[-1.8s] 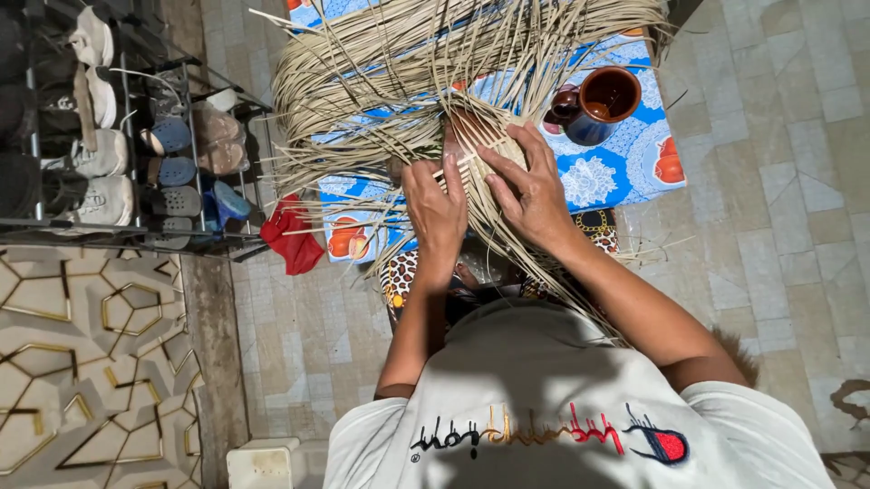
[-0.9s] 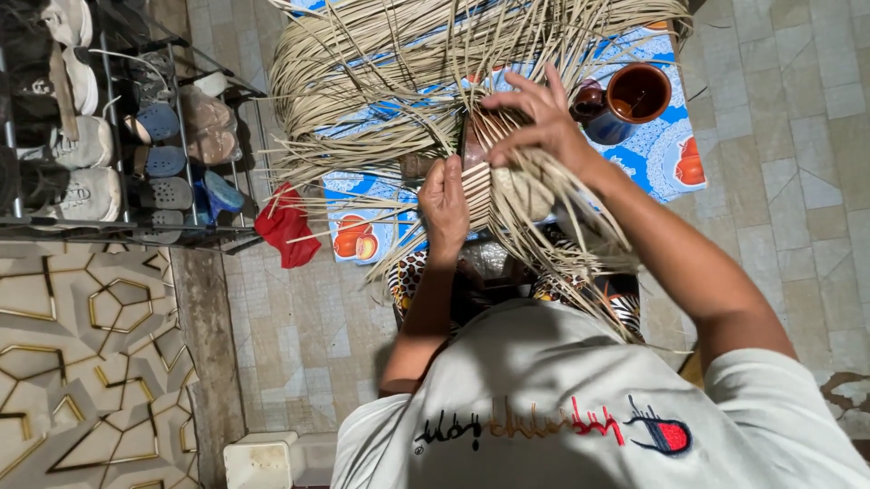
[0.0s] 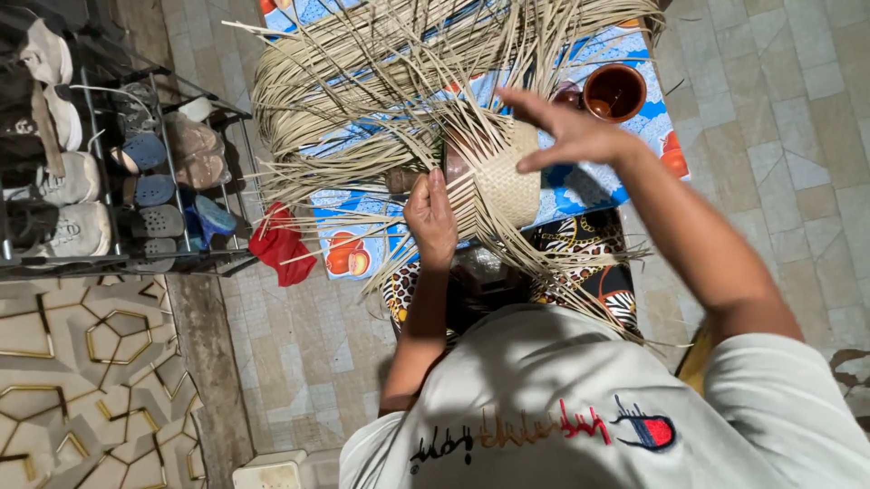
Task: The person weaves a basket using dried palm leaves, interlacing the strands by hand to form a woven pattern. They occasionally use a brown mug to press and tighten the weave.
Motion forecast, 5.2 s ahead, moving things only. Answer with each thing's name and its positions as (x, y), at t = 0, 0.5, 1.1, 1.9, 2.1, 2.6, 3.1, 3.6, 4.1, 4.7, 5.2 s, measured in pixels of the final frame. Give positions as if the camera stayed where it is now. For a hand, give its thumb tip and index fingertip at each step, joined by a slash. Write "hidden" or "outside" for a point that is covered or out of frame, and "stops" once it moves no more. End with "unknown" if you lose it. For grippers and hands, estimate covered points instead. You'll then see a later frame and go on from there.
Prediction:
right hand: (520, 167)/(496, 82) (508, 142)/(517, 62) (510, 117)/(503, 122) (441, 126)/(462, 114) (452, 72)/(455, 74) (494, 107)/(502, 110) (471, 102)/(485, 99) (645, 216)/(633, 181) (732, 201)/(804, 127) (498, 134)/(470, 138) (494, 155)/(475, 157)

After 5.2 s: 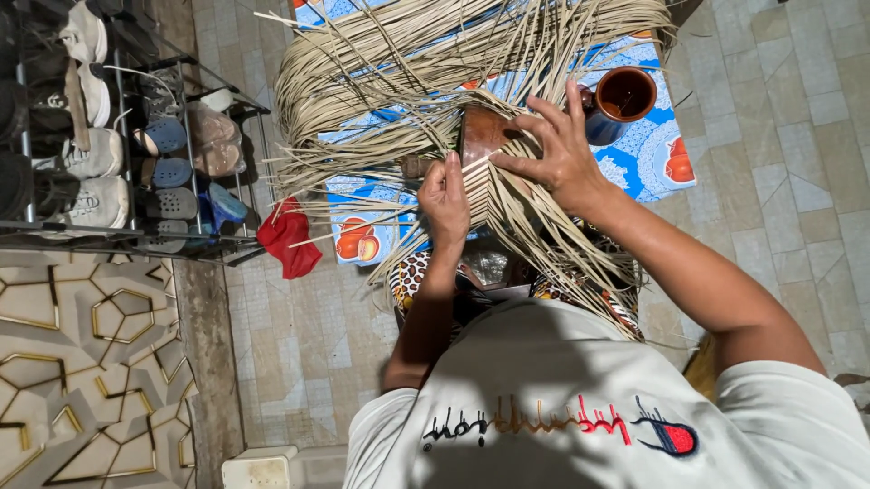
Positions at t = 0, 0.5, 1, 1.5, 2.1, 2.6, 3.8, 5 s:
left hand: (453, 161)/(454, 190) (490, 173)/(485, 151) (494, 182)/(490, 156) (491, 186)/(491, 157) (496, 194)/(495, 160) (498, 188)/(496, 155) (506, 188)/(499, 152) (506, 187)/(502, 148)
right hand: (505, 154)/(488, 152) (515, 156)/(489, 156) (489, 143)/(492, 135) (502, 157)/(499, 138) (510, 154)/(508, 143) (507, 146)/(507, 143) (485, 118)/(491, 116) (505, 122)/(497, 126)

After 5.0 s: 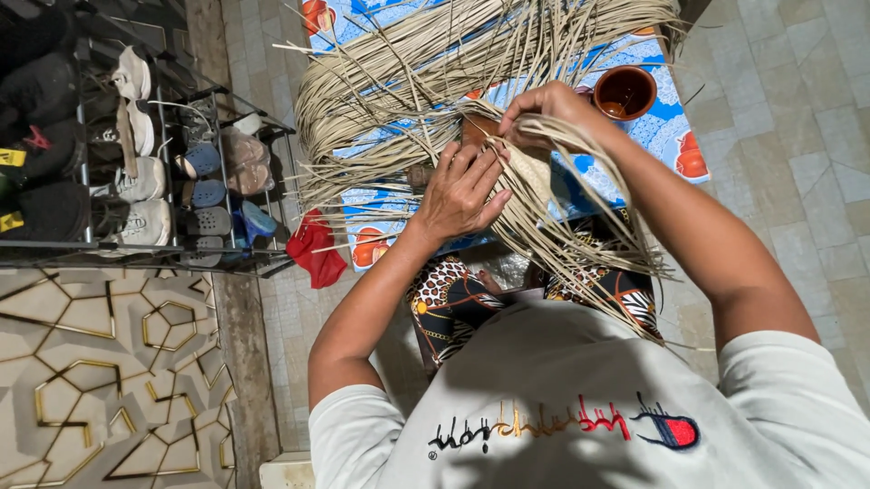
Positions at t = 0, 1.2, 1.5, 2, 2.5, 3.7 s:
left hand: (512, 191)/(506, 154) (512, 191)/(506, 161) (516, 190)/(505, 159) (518, 188)/(508, 148) (517, 191)/(510, 151) (529, 189)/(519, 142)
right hand: (510, 129)/(502, 132) (521, 155)/(523, 139) (513, 118)/(510, 125) (538, 152)/(530, 153) (515, 123)/(514, 110) (505, 65)/(491, 80)

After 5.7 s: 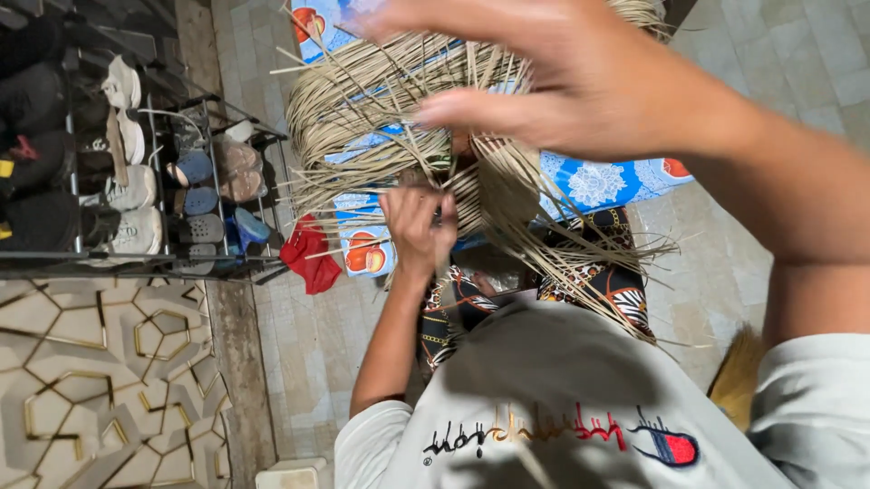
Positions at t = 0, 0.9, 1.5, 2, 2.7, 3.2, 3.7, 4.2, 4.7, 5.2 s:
left hand: (448, 195)/(450, 205) (453, 179)/(459, 177) (445, 165)/(444, 178) (440, 170)/(446, 194) (441, 174)/(445, 194) (442, 171)/(446, 194) (446, 177)/(450, 200) stops
right hand: (458, 100)/(413, 61) (514, 158)/(507, 150) (467, 196)/(465, 163) (465, 197)/(459, 166) (534, 211)/(503, 140) (486, 168)/(472, 160) (436, 39)/(450, 35) (504, 120)/(496, 124) (517, 139)/(494, 136) (437, 158)/(449, 117)

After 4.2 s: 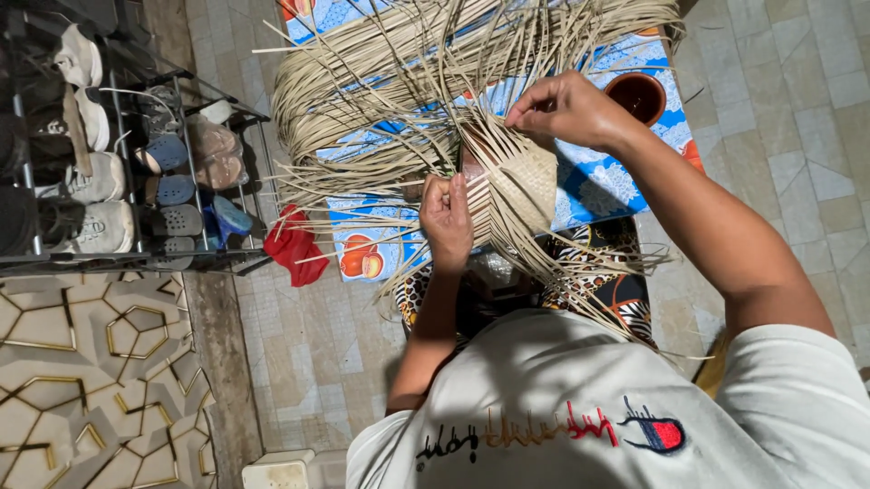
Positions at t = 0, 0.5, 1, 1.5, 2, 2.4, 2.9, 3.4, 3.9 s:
left hand: (457, 179)/(458, 204) (459, 180)/(459, 206) (456, 178)/(458, 203) (460, 174)/(461, 199) (460, 173)/(461, 195) (460, 169)/(461, 193) (460, 168)/(460, 191) (457, 163)/(489, 150) (449, 161)/(491, 150)
right hand: (518, 119)/(508, 123) (531, 141)/(506, 137) (447, 160)/(457, 112) (591, 165)/(609, 195) (765, 249)/(860, 193) (565, 197)/(537, 106) (495, 161)/(495, 167) (514, 178)/(500, 156) (483, 133)/(484, 126)

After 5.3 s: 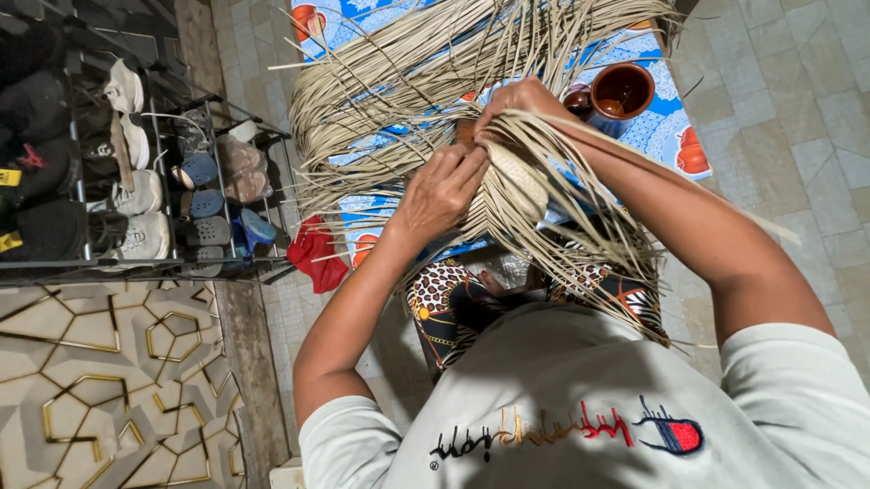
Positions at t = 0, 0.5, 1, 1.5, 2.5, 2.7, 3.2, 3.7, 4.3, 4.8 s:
left hand: (468, 171)/(485, 154) (462, 167)/(486, 150) (468, 167)/(490, 151) (471, 161)/(490, 154) (474, 160)/(491, 149) stops
right hand: (475, 138)/(476, 134) (502, 160)/(502, 155) (493, 124)/(487, 121) (515, 122)/(515, 131) (505, 128)/(493, 120) (508, 122)/(496, 117) (521, 134)/(513, 140) (490, 121)/(493, 120) (487, 117)/(485, 115) (497, 116)/(493, 117)

